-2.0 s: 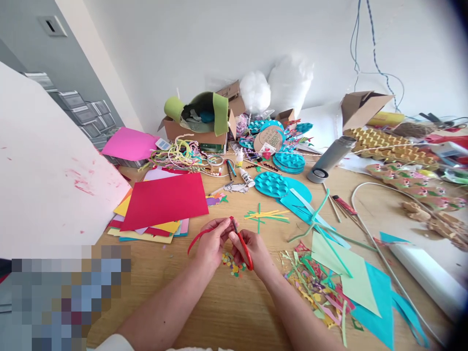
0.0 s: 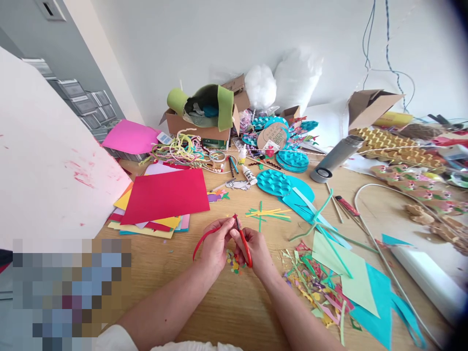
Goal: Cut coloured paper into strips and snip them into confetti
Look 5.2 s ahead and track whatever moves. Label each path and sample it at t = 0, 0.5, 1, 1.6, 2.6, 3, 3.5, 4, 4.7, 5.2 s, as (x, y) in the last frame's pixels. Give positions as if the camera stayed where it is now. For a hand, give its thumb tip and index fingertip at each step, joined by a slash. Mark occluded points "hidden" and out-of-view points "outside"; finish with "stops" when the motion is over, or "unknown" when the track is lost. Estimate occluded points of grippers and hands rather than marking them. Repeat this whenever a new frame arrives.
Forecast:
red paper strip: (208, 232) (209, 229) (206, 218) (207, 218) (207, 218) (207, 218) (207, 217) (207, 225) (209, 233) (208, 233)
left hand: (234, 220)/(234, 222) (231, 220)/(228, 221) (227, 217)/(225, 218) (228, 219)/(225, 218) (228, 221)/(224, 220) (228, 220)/(225, 219) (227, 219)/(224, 218) (230, 219)/(228, 218) (232, 222)/(232, 223) (231, 223)/(231, 223)

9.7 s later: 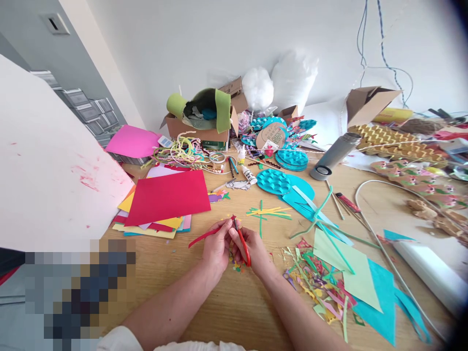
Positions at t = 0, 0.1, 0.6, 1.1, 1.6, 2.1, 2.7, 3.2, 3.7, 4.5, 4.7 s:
red paper strip: (210, 232) (210, 232) (210, 232) (210, 233) (210, 233) (208, 225) (211, 217) stops

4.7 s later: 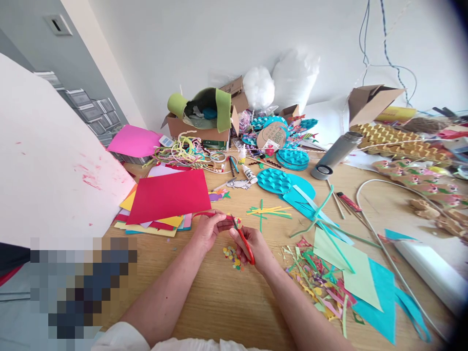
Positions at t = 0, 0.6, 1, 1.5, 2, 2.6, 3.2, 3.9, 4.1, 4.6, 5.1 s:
red paper strip: (210, 214) (210, 220) (212, 228) (212, 230) (212, 231) (212, 230) (211, 217) stops
left hand: (227, 216)/(225, 216) (229, 216)/(227, 216) (232, 219)/(231, 220) (234, 219)/(237, 222) (233, 219)/(235, 222) (233, 220)/(235, 221) (230, 217)/(227, 218) stops

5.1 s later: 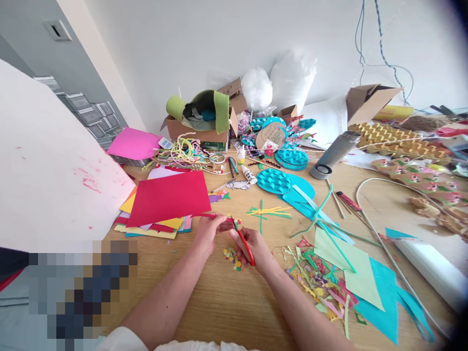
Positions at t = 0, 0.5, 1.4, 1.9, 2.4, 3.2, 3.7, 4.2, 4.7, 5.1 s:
red paper strip: (210, 216) (211, 221) (212, 231) (212, 230) (212, 229) (213, 217) (213, 218) (212, 216) (210, 223) (211, 230)

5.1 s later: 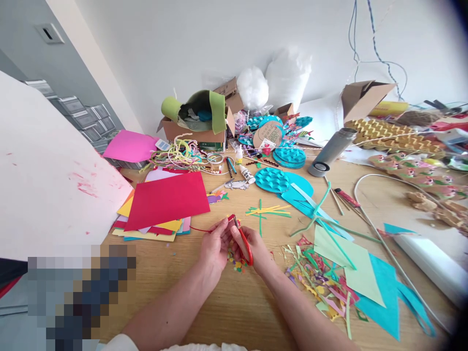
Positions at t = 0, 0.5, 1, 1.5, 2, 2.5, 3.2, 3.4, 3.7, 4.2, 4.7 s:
red paper strip: (210, 231) (211, 232) (211, 233) (212, 233) (213, 230) (210, 220) (210, 220) (210, 220) (210, 220) (211, 218) (211, 227)

